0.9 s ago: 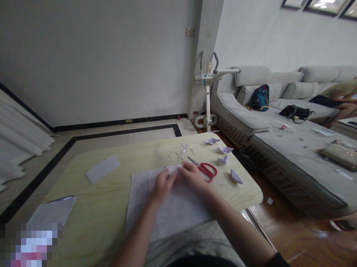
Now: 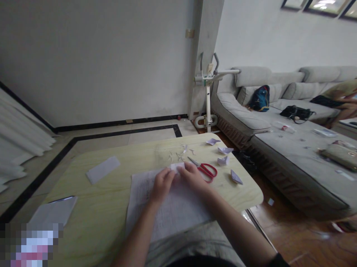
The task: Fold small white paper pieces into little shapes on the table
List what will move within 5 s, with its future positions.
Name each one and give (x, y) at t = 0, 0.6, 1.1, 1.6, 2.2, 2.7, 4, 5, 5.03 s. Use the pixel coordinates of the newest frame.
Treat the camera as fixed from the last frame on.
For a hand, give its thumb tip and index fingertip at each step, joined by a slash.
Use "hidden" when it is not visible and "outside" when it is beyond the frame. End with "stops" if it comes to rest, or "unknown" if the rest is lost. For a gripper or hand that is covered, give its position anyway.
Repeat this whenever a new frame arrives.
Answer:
left hand: (175, 171)/(175, 180) (176, 171)/(176, 171) (174, 170)/(175, 170) (174, 169)/(174, 169) (176, 171)/(178, 170) (175, 170)/(176, 166) (179, 174)/(180, 164) (176, 169)/(176, 168) (176, 169)/(176, 168)
right hand: (178, 168)/(177, 172) (177, 175)/(175, 177) (178, 169)/(178, 173) stops

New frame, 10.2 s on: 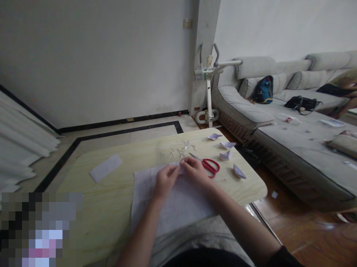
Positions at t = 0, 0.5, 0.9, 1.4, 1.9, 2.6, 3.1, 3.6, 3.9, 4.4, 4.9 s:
right hand: (181, 164)/(181, 166) (180, 164)/(180, 167) (181, 162)/(182, 166) (178, 166)/(181, 170) (179, 165)/(181, 170) (179, 165)/(180, 169) (180, 162)/(181, 167) (179, 163)/(183, 171) stops

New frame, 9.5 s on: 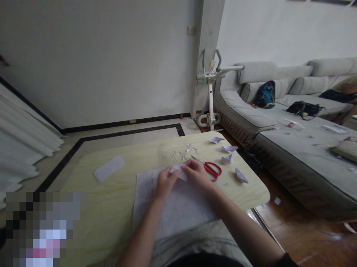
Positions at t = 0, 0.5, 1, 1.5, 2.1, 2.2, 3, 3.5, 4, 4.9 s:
small white folded paper piece: (178, 171) (178, 171) (177, 170) (179, 169) (176, 173) (177, 172) (183, 167) (186, 165) (186, 164) (182, 171)

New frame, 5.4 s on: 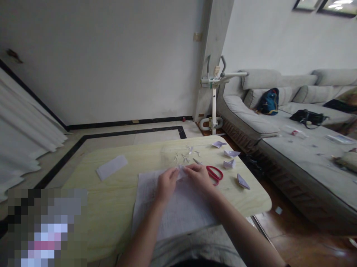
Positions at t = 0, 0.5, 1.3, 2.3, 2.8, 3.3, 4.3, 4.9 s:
left hand: (178, 170)/(181, 172) (178, 169)/(179, 173) (178, 169)/(180, 172) (176, 169)/(180, 171) (186, 173)/(187, 169) (179, 169)/(179, 166) stops
right hand: (184, 169)/(183, 172) (183, 176)/(179, 164) (180, 175)/(178, 174) (182, 175)/(178, 176) (184, 171)/(183, 172) (182, 172)/(183, 163) (184, 172)/(183, 168) (184, 169)/(182, 170)

